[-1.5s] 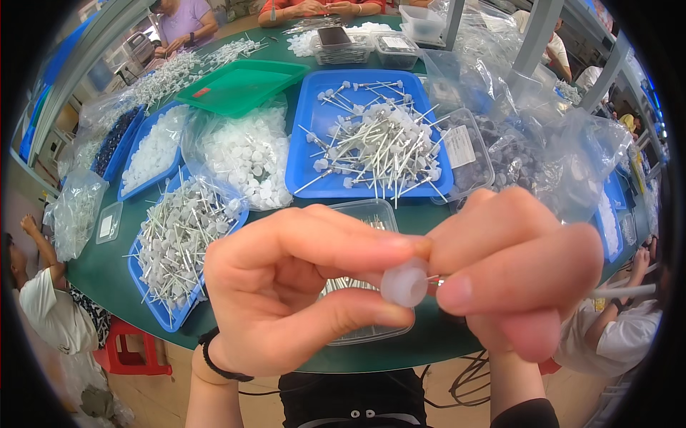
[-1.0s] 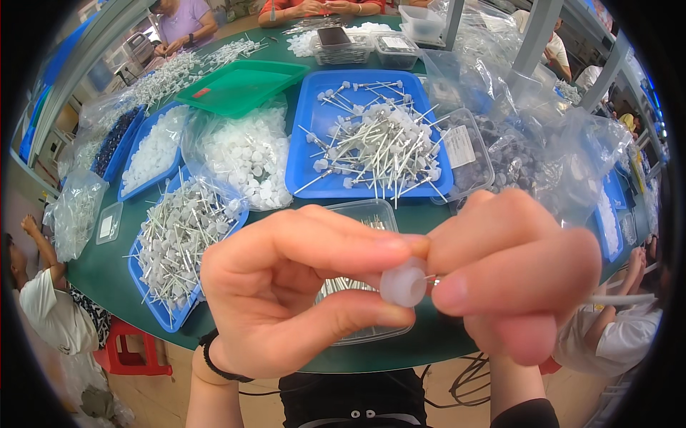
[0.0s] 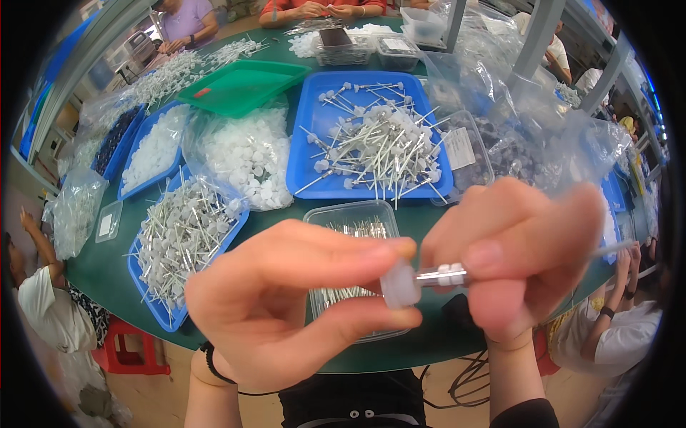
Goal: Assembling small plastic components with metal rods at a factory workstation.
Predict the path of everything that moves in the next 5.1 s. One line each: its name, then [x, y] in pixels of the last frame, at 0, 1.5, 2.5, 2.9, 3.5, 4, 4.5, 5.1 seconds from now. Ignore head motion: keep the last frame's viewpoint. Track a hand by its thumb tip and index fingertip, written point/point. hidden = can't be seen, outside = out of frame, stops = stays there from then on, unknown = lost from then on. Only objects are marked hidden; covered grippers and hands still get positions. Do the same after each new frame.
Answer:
translucent white plastic cap: [400, 285] [387, 266] [383, 238] [377, 272] [383, 282] [386, 292] [395, 295] [393, 275]
metal-sleeved rod with white stem: [461, 275] [436, 236] [441, 231] [442, 267] [447, 275] [441, 279] [451, 281] [446, 252]
left hand: [411, 327]/[367, 261] [387, 340]/[368, 239] [393, 273]/[360, 193] [392, 294]/[333, 245] [406, 320]/[348, 277] [398, 304]/[366, 281] [412, 329]/[384, 263] [374, 296]/[356, 256]
right hand: [480, 344]/[486, 243] [505, 237]/[455, 194] [489, 233]/[469, 191] [463, 337]/[475, 241] [464, 351]/[482, 241] [454, 362]/[478, 250] [471, 367]/[494, 243] [503, 262]/[471, 203]

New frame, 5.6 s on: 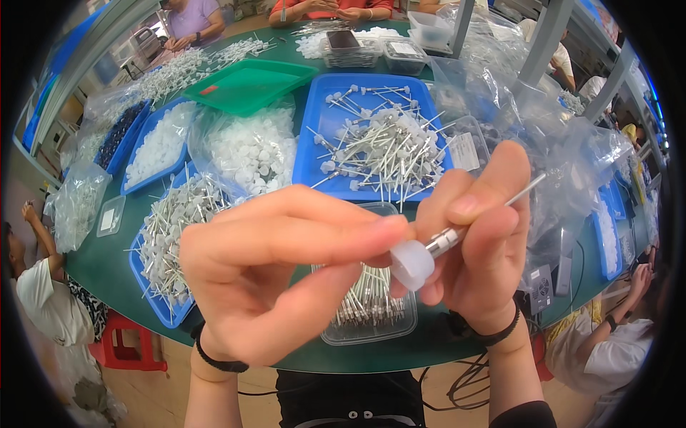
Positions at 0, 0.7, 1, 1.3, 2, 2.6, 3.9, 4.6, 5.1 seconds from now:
translucent white plastic cap: [412, 264] [386, 311] [382, 297] [379, 264] hidden hidden hidden hidden hidden
metal-sleeved rod with white stem: [458, 232] [442, 293] [430, 277] [420, 246] hidden hidden hidden hidden hidden
translucent white plastic cap: hidden hidden hidden hidden hidden hidden [444, 206] [446, 217] [456, 224]
metal-sleeved rod with white stem: hidden hidden hidden hidden hidden [352, 202] [543, 191] [525, 209] [530, 219]
left hand: [362, 268]/[380, 243] [377, 317]/[367, 275] [371, 299]/[364, 269] [370, 275]/[370, 232] [268, 171]/[263, 153] [273, 162]/[264, 147] [410, 227]/[438, 179] [434, 253]/[432, 178] [448, 246]/[440, 182]
right hand: [522, 227]/[469, 200] [473, 365]/[469, 263] [454, 335]/[452, 245] [434, 255]/[446, 211] [371, 279]/[365, 264] [370, 231]/[367, 208] [585, 172]/[521, 139] [523, 256]/[541, 176] [530, 237]/[539, 190]

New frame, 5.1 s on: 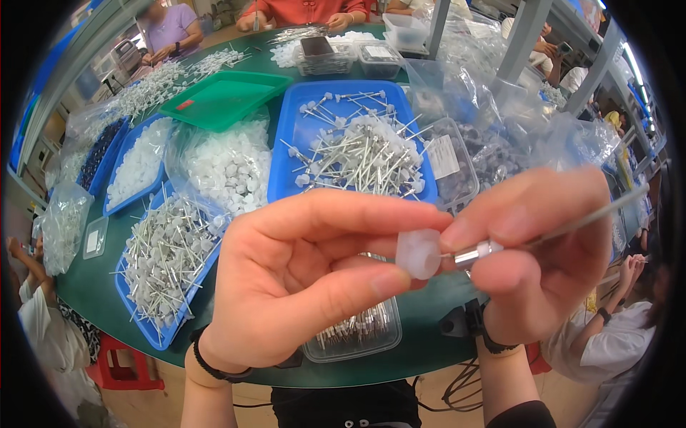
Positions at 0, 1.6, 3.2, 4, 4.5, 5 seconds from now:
translucent white plastic cap: [418, 254] [404, 253] [360, 255] hidden hidden hidden
metal-sleeved rod with white stem: [502, 246] [456, 256] [411, 227] hidden hidden hidden
left hand: [407, 282]/[402, 206] [398, 273]/[387, 197] [323, 286]/[361, 207] [289, 174]/[302, 168] [252, 180]/[251, 169] [300, 165]/[307, 151]
right hand: [499, 273]/[515, 208] [416, 313]/[484, 230] [441, 237]/[423, 200] [373, 178]/[373, 146] [351, 291]/[343, 286] [355, 296]/[353, 293]

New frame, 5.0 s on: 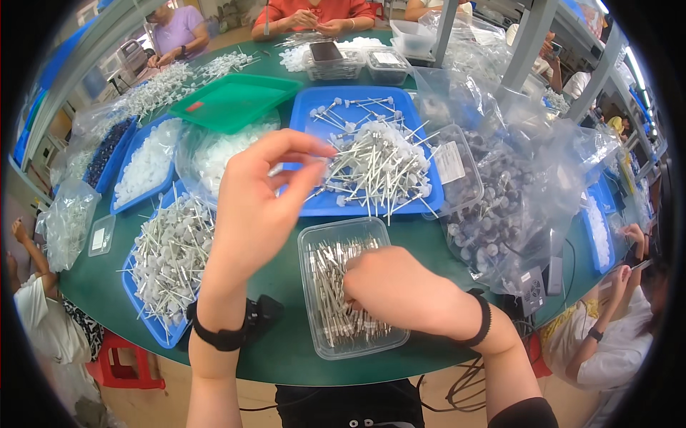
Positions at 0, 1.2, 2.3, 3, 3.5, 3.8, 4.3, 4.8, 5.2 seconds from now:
translucent white plastic cap: [318, 160] [409, 242] [422, 260] [421, 266] [417, 258] [416, 259] [418, 261] stops
metal-sleeved rod with white stem: hidden [486, 209] [486, 252] [485, 256] [483, 248] [482, 247] [484, 241] [485, 230] [481, 247]
left hand: [316, 168]/[323, 155] [412, 272]/[394, 201] [440, 281]/[397, 236] [437, 270]/[397, 244] [437, 274]/[397, 237] [431, 272]/[396, 237] [432, 281]/[399, 237] [436, 282]/[400, 231] [436, 280]/[399, 240]
right hand: [365, 296]/[363, 294] [536, 184]/[452, 170] [487, 327]/[504, 228] [504, 331]/[505, 230] [479, 336]/[493, 229] [482, 337]/[493, 230] [498, 297]/[495, 219] [497, 285]/[490, 202] [464, 332]/[491, 220]

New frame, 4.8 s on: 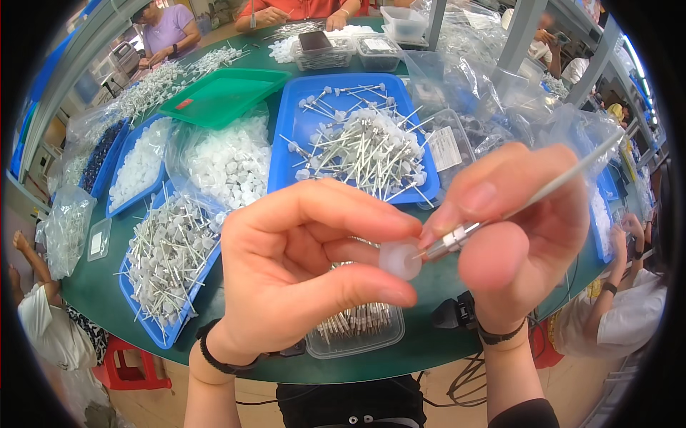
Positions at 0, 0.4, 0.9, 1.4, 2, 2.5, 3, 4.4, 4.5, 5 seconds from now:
translucent white plastic cap: [400, 259] [402, 264] [403, 275] [403, 280] [396, 273] [361, 282] [371, 302] hidden hidden hidden
metal-sleeved rod with white stem: [478, 226] [473, 246] [476, 258] [472, 271] [484, 281] [440, 279] [427, 288] hidden hidden hidden
left hand: [420, 287]/[380, 226] [419, 284]/[379, 236] [419, 303]/[385, 249] [421, 314]/[385, 252] [410, 320]/[350, 247] [392, 341]/[324, 274] [400, 346]/[345, 282] [247, 173]/[241, 170] [250, 184]/[244, 174] [262, 157]/[255, 145]
right hand: [490, 298]/[486, 190] [450, 350]/[487, 213] [461, 357]/[493, 225] [447, 362]/[478, 250] [441, 358]/[479, 247] [455, 352]/[481, 245] [438, 363]/[467, 271] [378, 150]/[378, 124] [369, 173]/[364, 145] [348, 276]/[351, 272]

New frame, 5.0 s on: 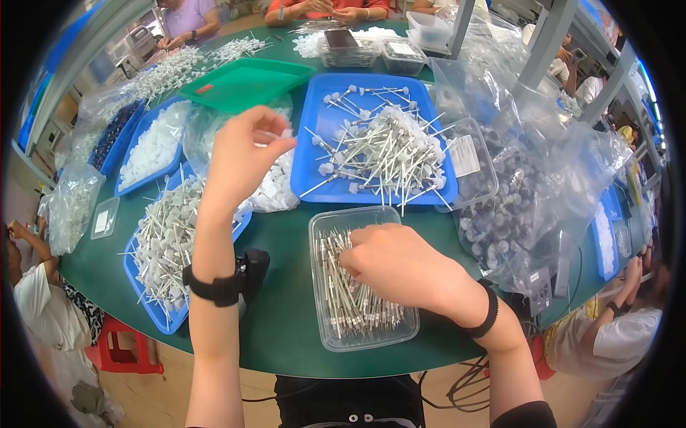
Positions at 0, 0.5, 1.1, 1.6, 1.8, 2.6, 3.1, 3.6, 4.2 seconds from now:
translucent white plastic cap: [287, 135] [379, 206] [365, 165] [391, 175] [426, 215] [444, 263] [402, 215] [393, 215] [390, 204]
metal-sleeved rod with white stem: hidden hidden hidden hidden [533, 200] [538, 224] [512, 205] [487, 208] [505, 173]
left hand: [291, 146]/[285, 134] [370, 229]/[376, 186] [371, 190]/[370, 137] [393, 204]/[385, 148] [424, 245]/[420, 184] [438, 292]/[443, 229] [400, 231]/[413, 212] [409, 222]/[415, 212] [375, 204]/[401, 174]
right hand: [367, 271]/[370, 268] [388, 275]/[387, 260] [446, 186]/[429, 176] [530, 133]/[472, 124] [588, 148]/[490, 166] [608, 198]/[540, 194] [576, 165]/[511, 185] [540, 190]/[501, 192] [568, 173]/[504, 169]

